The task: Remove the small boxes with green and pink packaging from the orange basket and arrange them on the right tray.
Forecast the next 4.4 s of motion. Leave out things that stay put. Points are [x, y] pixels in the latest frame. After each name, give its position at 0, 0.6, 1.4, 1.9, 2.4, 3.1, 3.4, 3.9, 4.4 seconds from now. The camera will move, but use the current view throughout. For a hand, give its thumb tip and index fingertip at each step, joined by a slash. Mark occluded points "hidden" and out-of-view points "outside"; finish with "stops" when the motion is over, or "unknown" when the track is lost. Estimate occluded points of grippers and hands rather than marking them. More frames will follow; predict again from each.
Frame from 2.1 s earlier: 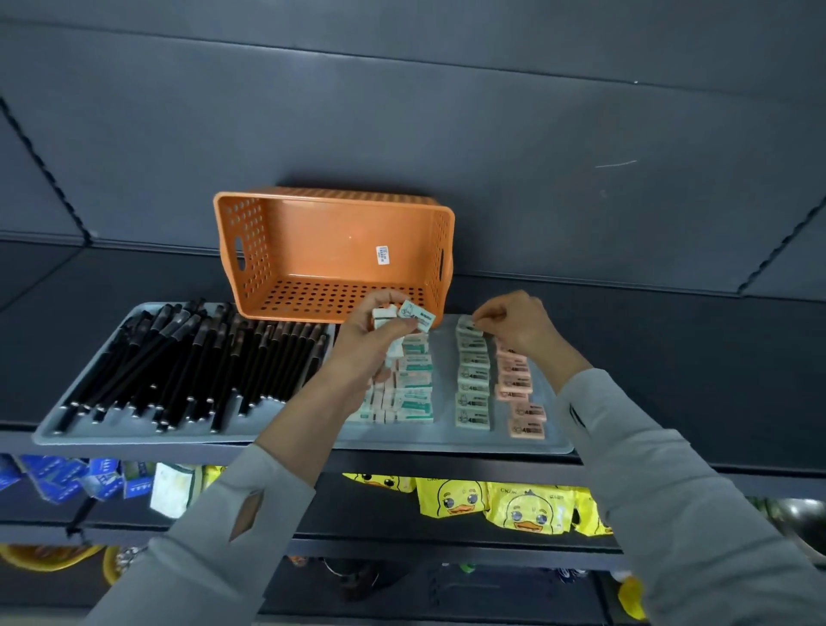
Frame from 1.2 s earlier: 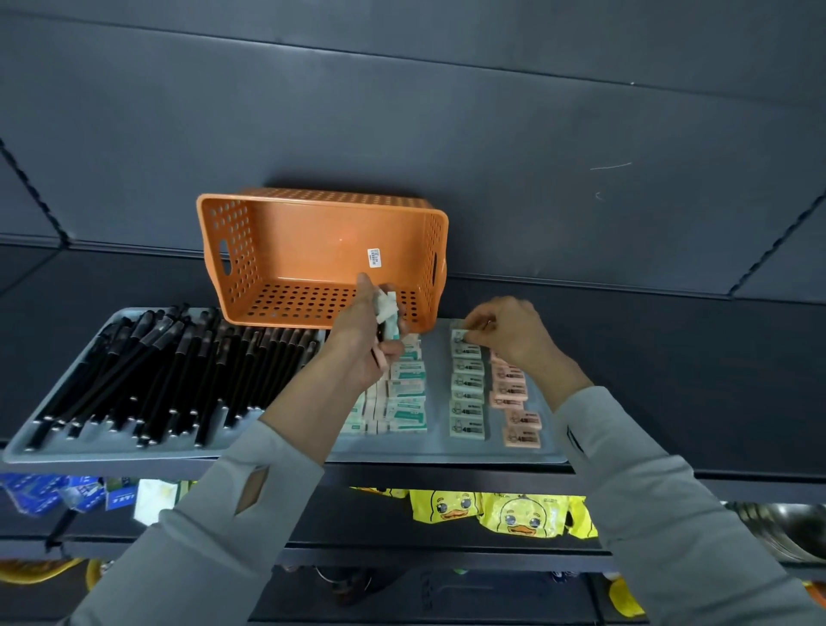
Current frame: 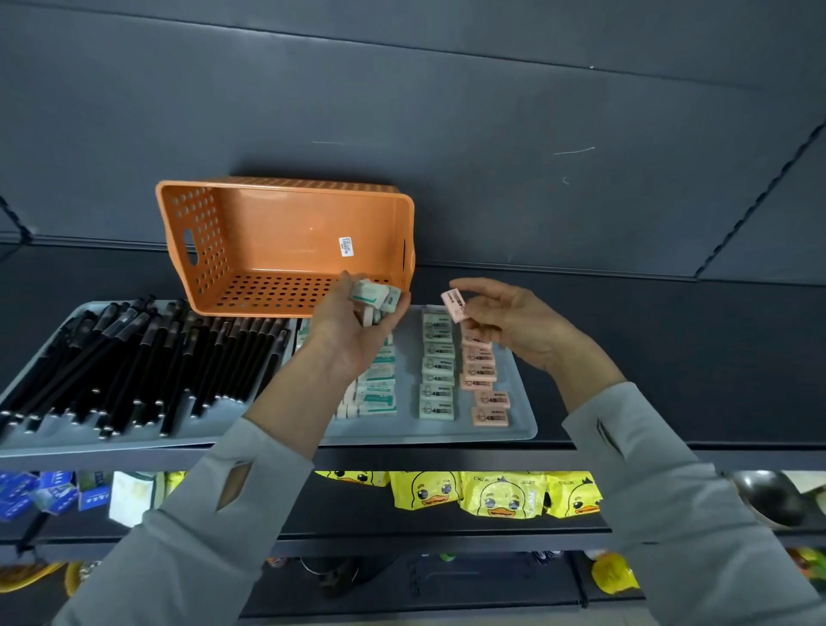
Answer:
handful of small boxes: [376, 299] [397, 314] [419, 305] [401, 309] [373, 331] [371, 343] [319, 315] [269, 338] [309, 332]
small pink box: [454, 305] [485, 323] hidden hidden hidden hidden hidden hidden hidden
small green box: hidden hidden [474, 399] [479, 409] [456, 367] [432, 352] hidden hidden hidden
small white and teal box: hidden hidden hidden hidden hidden hidden [417, 305] [373, 345] hidden
left hand: [356, 272]/[378, 278] [395, 289]/[402, 289] [426, 290]/[421, 283] [407, 294]/[413, 292] [381, 327]/[381, 307] [386, 351]/[371, 315] [332, 319]/[317, 286] [286, 344]/[287, 319] [333, 342]/[323, 313]
right hand: [464, 312]/[450, 289] [491, 325]/[487, 312] [442, 308]/[442, 310] [460, 397]/[465, 383] [466, 368]/[461, 354] [422, 346]/[433, 362] [432, 313]/[422, 295] [377, 341]/[369, 335] [332, 332]/[336, 330]

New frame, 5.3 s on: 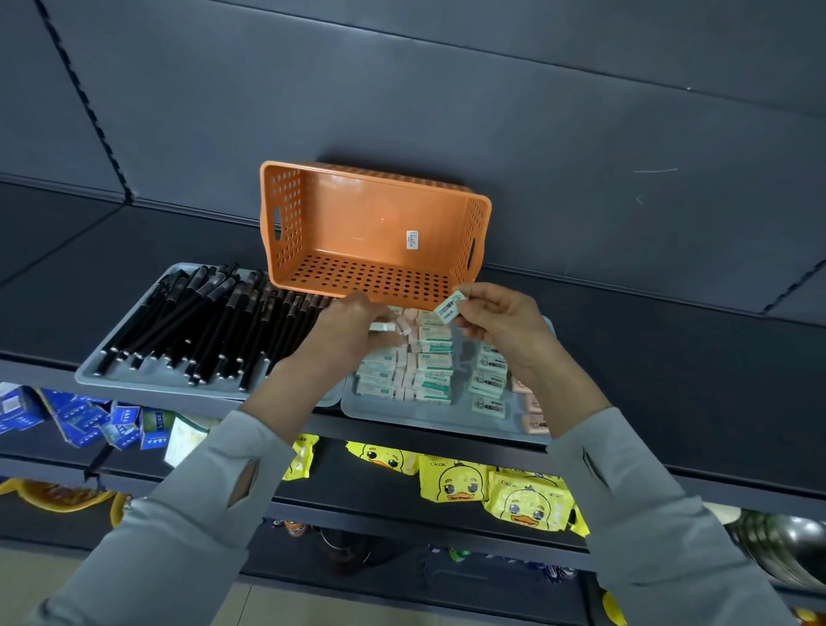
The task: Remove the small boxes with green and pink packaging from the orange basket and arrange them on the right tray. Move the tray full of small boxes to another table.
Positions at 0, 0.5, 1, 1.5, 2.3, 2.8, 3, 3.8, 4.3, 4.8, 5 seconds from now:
small green box: [449, 307] [494, 310] [505, 338] [491, 331] hidden hidden hidden hidden hidden hidden hidden
small white and teal box: [382, 328] [391, 290] [424, 317] [417, 322] [407, 348] [415, 359] stops
left hand: [399, 336]/[392, 315] [406, 291]/[399, 286] [424, 314]/[425, 294] [416, 327]/[427, 312] [353, 322]/[367, 303] [400, 345]/[393, 316] [393, 339]/[389, 313] [429, 369]/[398, 313] [433, 355]/[391, 365] [441, 352]/[397, 367] [440, 352]/[401, 373]
right hand: [460, 310]/[454, 293] [498, 312]/[491, 290] [506, 331]/[495, 317] [491, 326]/[484, 325] [427, 350]/[424, 341] [437, 338]/[432, 323] [466, 321]/[456, 311] [588, 387]/[585, 386] [617, 393]/[613, 391] [612, 373]/[610, 384] [624, 379]/[611, 384]

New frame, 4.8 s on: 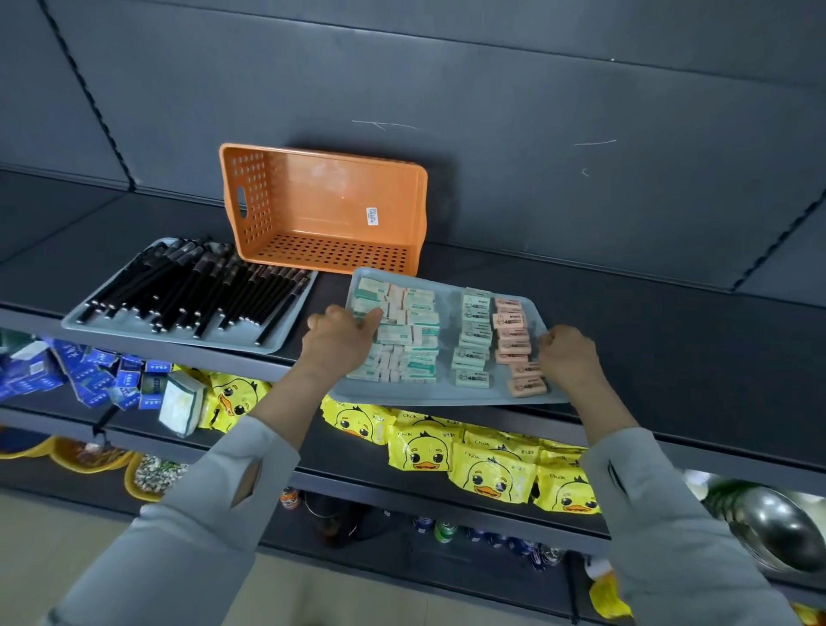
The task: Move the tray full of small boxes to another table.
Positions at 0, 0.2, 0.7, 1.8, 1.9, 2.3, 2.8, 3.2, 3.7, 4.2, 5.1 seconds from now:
blue tray of small boxes: [447, 339] [447, 339] [459, 375] outside outside outside outside outside outside outside outside
left hand: [374, 310]/[341, 326] [373, 310]/[345, 332] [360, 330]/[364, 359] [495, 581]/[504, 580] [535, 612]/[540, 603] outside outside outside outside outside outside
right hand: [545, 336]/[546, 348] [555, 341]/[548, 348] [589, 374]/[576, 382] outside outside outside outside outside outside outside outside

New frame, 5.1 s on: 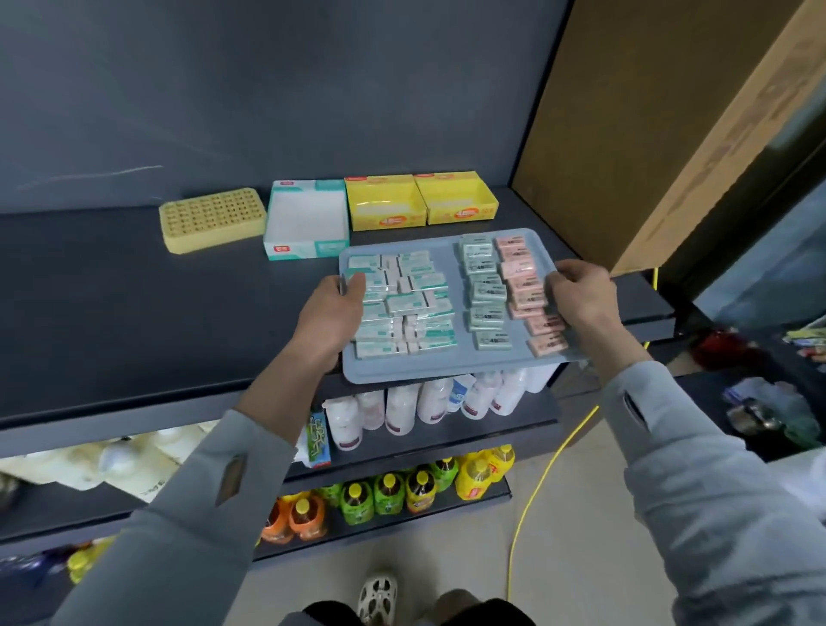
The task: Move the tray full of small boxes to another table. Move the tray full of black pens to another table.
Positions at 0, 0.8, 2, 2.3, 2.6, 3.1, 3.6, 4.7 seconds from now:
blue tray of small boxes: [457, 305] [469, 293] [458, 291] [458, 291] [458, 291] [458, 291] hidden hidden
yellow pen holder: [213, 219] [213, 219] [214, 212] [222, 214] [219, 208] [168, 219] hidden hidden
teal and white display box: [307, 219] [307, 219] [309, 211] [300, 204] [292, 201] [261, 222] hidden hidden
left hand: [358, 268]/[359, 287] [374, 272]/[368, 312] [232, 239]/[225, 204] [206, 247]/[230, 210] [217, 232]/[229, 207] [5, 380]/[22, 363] outside unknown
right hand: [555, 277]/[540, 280] [546, 257]/[542, 256] [351, 212]/[339, 204] [288, 249]/[268, 237] [280, 246]/[269, 241] [115, 319]/[103, 324] outside outside

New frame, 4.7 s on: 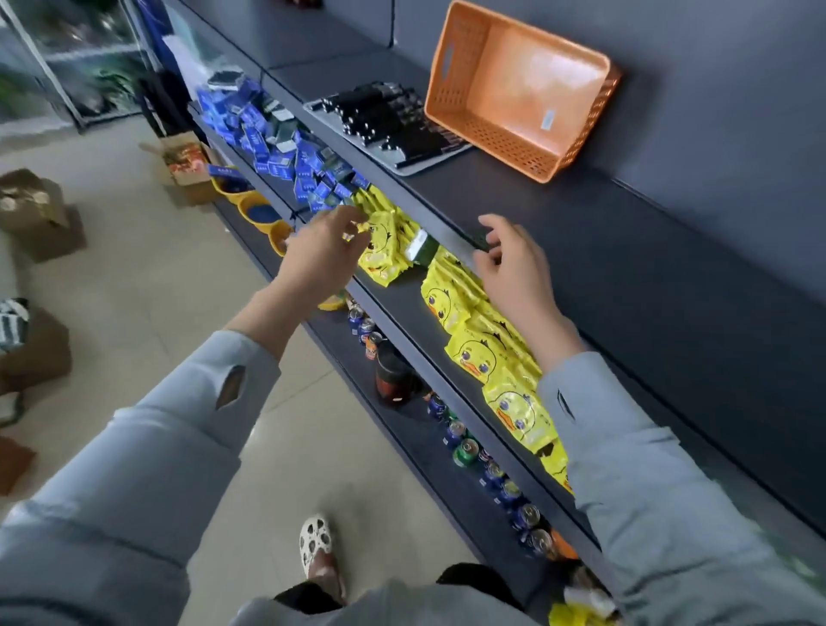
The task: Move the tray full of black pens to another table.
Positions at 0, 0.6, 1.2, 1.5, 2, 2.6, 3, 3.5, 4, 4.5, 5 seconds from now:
blue tray of black pens: [385, 127] [385, 127] [383, 127] [370, 121] [345, 130] [286, 157] [238, 223] [249, 345] [336, 554] outside outside
left hand: [365, 230]/[364, 219] [353, 82]/[339, 62] [370, 86]/[347, 88] [361, 85]/[342, 87] [333, 95]/[316, 104] [274, 122]/[287, 108] [243, 181]/[264, 166] [271, 288]/[306, 263] [371, 462]/[411, 408] outside/[654, 567] outside
right hand: [482, 253]/[482, 222] [447, 137]/[467, 169] [436, 132]/[468, 158] [426, 131]/[451, 158] [411, 143]/[421, 166] [350, 191]/[374, 205] [276, 279]/[295, 299] [268, 446]/[285, 474] outside outside unknown

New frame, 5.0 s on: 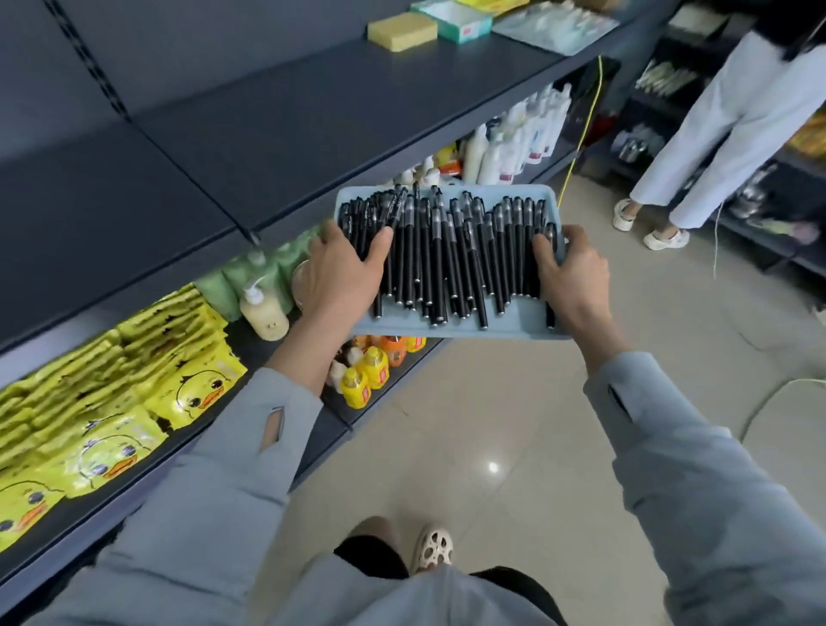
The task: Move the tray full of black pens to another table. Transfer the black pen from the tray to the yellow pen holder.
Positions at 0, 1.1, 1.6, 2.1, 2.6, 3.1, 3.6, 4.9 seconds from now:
blue tray of black pens: [449, 262] [489, 72] stops
bunch of black pens: hidden hidden hidden [438, 69] [430, 50] [437, 30] [428, 12] [377, 5]
black pen: hidden hidden hidden hidden hidden hidden [435, 2] outside
left hand: [385, 225]/[327, 217] [450, 56]/[406, 84] [452, 56]/[414, 86] [452, 67]/[423, 70] [440, 63]/[418, 57] [452, 36]/[436, 29] [447, 17]/[439, 16] [392, 3]/[390, 7]
right hand: [543, 233]/[559, 234] [520, 49]/[535, 61] [507, 46]/[515, 54] [465, 59]/[456, 47] [470, 58]/[458, 46] [470, 55]/[456, 44] outside outside

